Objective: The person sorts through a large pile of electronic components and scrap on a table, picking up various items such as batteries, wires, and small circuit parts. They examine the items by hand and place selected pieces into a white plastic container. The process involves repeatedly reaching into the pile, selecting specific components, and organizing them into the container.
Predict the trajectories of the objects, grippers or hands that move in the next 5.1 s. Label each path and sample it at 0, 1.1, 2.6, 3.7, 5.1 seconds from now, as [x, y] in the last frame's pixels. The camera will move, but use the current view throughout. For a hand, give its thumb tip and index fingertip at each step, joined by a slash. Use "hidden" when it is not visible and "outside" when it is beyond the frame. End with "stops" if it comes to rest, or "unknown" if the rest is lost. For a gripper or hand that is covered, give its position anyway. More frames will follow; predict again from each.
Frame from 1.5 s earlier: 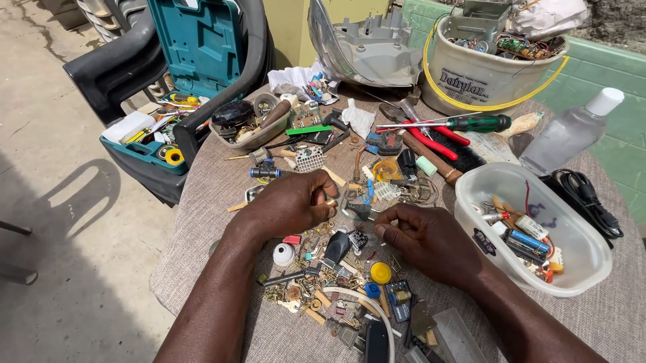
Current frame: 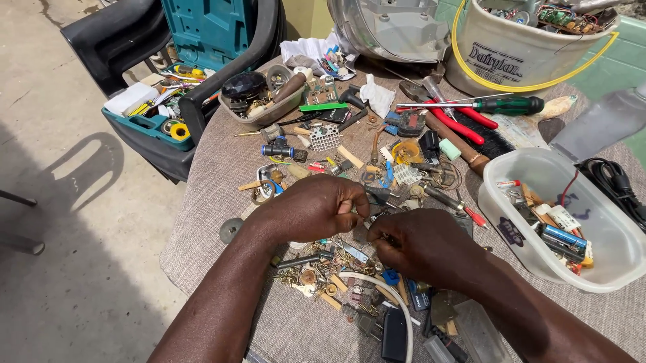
curved white cable piece: [393, 291] [399, 301] [537, 212] [419, 214] [435, 237]
small silver metal connector: hidden hidden [362, 181] [347, 160] hidden
left hand: [355, 221]/[359, 221] [363, 197]/[387, 185] [360, 185]/[376, 180] [347, 168]/[361, 153] [429, 231]/[448, 232]
right hand: [376, 239]/[370, 242] [373, 293]/[383, 278] [536, 179]/[541, 193] [486, 168]/[488, 183] [520, 173]/[522, 176]

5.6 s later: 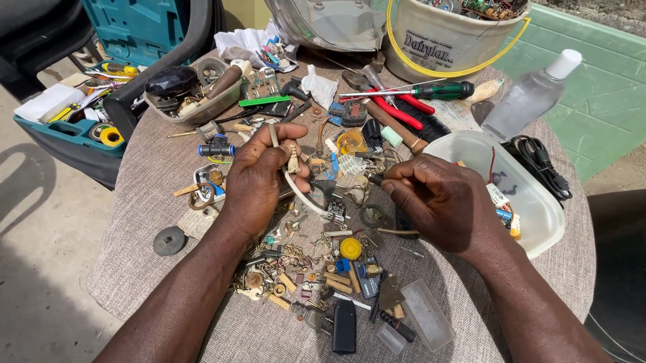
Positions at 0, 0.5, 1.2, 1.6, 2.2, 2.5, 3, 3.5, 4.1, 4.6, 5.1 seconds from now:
curved white cable piece: [291, 183] [262, 201] [243, 194] [238, 196] [243, 200] [243, 200] [244, 202] [243, 204] [244, 202] [246, 206] [247, 206]
flat black rectangular case: [344, 327] [344, 327] [344, 327] [344, 327] [344, 327] [344, 327] [349, 333] [371, 232] [428, 207] [475, 187] [475, 187]
thin straight white stick: [352, 302] [352, 302] [352, 302] [352, 302] [352, 302] [352, 302] [352, 302] [352, 302] [352, 302] [344, 312] [323, 315]
ribbed cream cable sleeve: [293, 161] [262, 158] [228, 143] [222, 143] [228, 145] [228, 145] [230, 146] stops
left hand: [289, 151]/[306, 134] [261, 144]/[272, 136] [219, 109]/[245, 122] [205, 104]/[237, 122] [213, 107]/[246, 124] [214, 107]/[245, 125] [216, 109]/[247, 125] [217, 110]/[246, 126] [219, 110]/[247, 125] [223, 112]/[250, 127] [225, 112]/[251, 127]
right hand: [388, 186]/[390, 183] [355, 213]/[345, 203] [328, 222]/[320, 216] [278, 300]/[279, 278] [319, 270]/[316, 266] [308, 318]/[335, 311] [314, 342]/[340, 343] [363, 222]/[345, 211] [390, 225]/[385, 216] [360, 311]/[375, 294] [333, 301]/[317, 315]

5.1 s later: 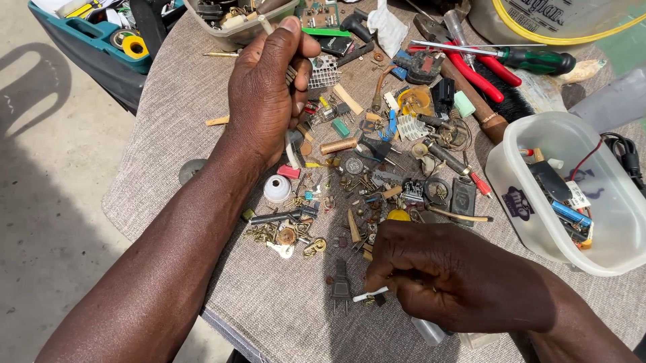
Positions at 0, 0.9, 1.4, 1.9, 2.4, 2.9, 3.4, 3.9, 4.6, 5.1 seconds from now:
curved white cable piece: [291, 151] [290, 150] [375, 140] [398, 170] [393, 154] [359, 118] [320, 78] [321, 80] [326, 83] [322, 77]
thin straight white stick: [370, 294] [410, 210] [409, 181] [418, 162] [408, 170] [408, 112] [384, 80] [384, 82] [388, 84] [385, 78]
ribbed cream cable sleeve: [290, 75] [293, 78] [360, 148] [378, 173] [367, 147] [354, 116] hidden hidden hidden hidden
small brass chain: [373, 300] [410, 191] [425, 182] [418, 174] [430, 168] [449, 166] hidden hidden hidden [443, 167]
left hand: [290, 23]/[316, 52] [296, 24]/[317, 54] [411, 163]/[396, 159] [413, 187]/[411, 172] [383, 159]/[403, 148] [388, 112]/[386, 114] [359, 85]/[359, 107] [357, 88]/[359, 107] [360, 88]/[367, 108] [357, 82]/[363, 101]
right hand: [388, 282]/[362, 293] [417, 183]/[414, 192] [431, 162]/[423, 163] [432, 158]/[418, 152] [419, 182]/[408, 157] [448, 173]/[423, 150] [409, 201]/[412, 209] [415, 185]/[411, 184] [417, 165]/[406, 158] [452, 122]/[424, 148]

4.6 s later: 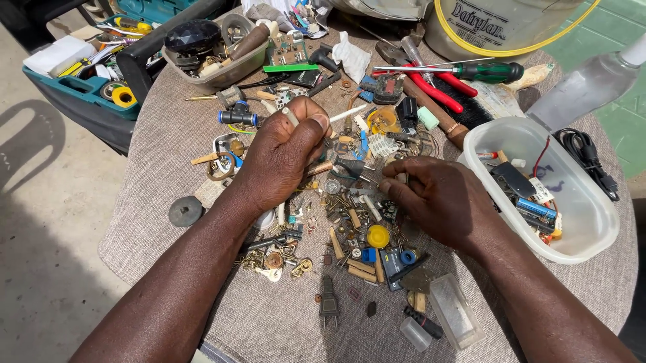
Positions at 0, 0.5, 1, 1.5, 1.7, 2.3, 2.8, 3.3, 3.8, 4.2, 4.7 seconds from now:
small brass chain: hidden [409, 180] hidden hidden hidden hidden hidden hidden hidden [434, 176] [434, 174]
left hand: [322, 120]/[331, 136] [319, 115]/[327, 130] [317, 115]/[324, 130] [317, 113]/[324, 130] [314, 114]/[321, 128] [318, 118]/[324, 131] [315, 118]/[320, 131] [318, 120]/[322, 134] [318, 120]/[321, 132] [315, 117]/[311, 133] [317, 117]/[313, 133]
right hand: [385, 181]/[376, 175] [410, 140]/[390, 165] [363, 175]/[356, 181] [321, 186]/[323, 187] [324, 192]/[332, 195] [365, 214]/[356, 203] [378, 179]/[375, 188] [356, 213]/[351, 198] [414, 178]/[405, 164] [401, 178]/[392, 183] [416, 172]/[410, 188]

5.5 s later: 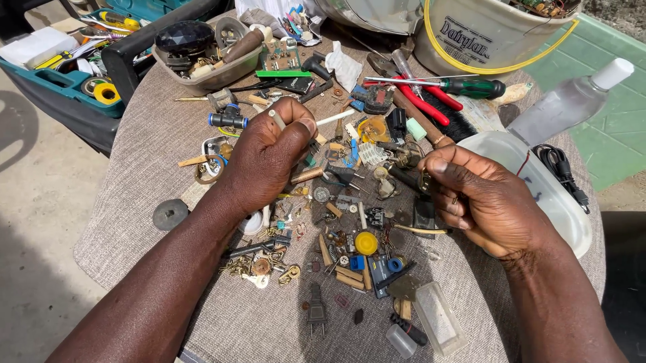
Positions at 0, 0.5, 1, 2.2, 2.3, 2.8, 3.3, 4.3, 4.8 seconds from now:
curved white cable piece: [279, 120] [275, 118] [278, 122] [278, 122] [278, 122] [282, 123] [283, 123] [250, 105] [220, 92]
thin straight white stick: [335, 118] [332, 116] [336, 120] [336, 119] [335, 120] [338, 122] [338, 121] [312, 94] [276, 66]
left hand: [311, 123]/[307, 138] [308, 120]/[303, 137] [310, 125]/[310, 139] [311, 125]/[308, 138] [311, 125]/[308, 139] [313, 127]/[311, 140] [313, 126]/[312, 141] [288, 105]/[287, 118] [255, 87]/[262, 99]
right hand: [436, 171]/[430, 168] [481, 166]/[478, 168] [381, 257]/[394, 258] [392, 212]/[386, 218] [393, 211]/[388, 218] [395, 240]/[383, 239] [376, 233]/[353, 203] [495, 154]/[500, 150] [270, 284]/[280, 283]

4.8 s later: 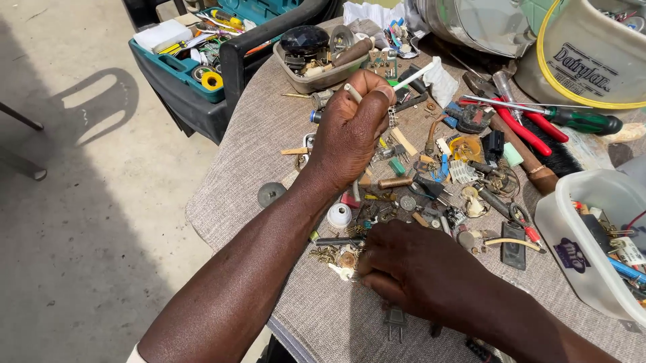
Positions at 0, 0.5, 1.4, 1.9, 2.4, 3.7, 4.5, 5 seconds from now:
curved white cable piece: [354, 94] [359, 95] [366, 100] [367, 104] [367, 105] [381, 114] [429, 172] hidden
thin straight white stick: [414, 77] [415, 80] [422, 90] [424, 95] [424, 96] [433, 109] [461, 194] hidden
left hand: [388, 94]/[390, 105] [389, 96]/[392, 106] [396, 103]/[396, 114] [397, 105]/[397, 118] [400, 106]/[402, 116] [410, 114]/[403, 128] [443, 187]/[446, 169] [480, 198]/[489, 183]
right hand: [359, 279]/[366, 280] [355, 269]/[354, 246] [441, 223]/[433, 223] [634, 213]/[609, 203] [456, 193]/[455, 198] [610, 218]/[621, 224] [589, 210]/[580, 196] [498, 229]/[496, 185]

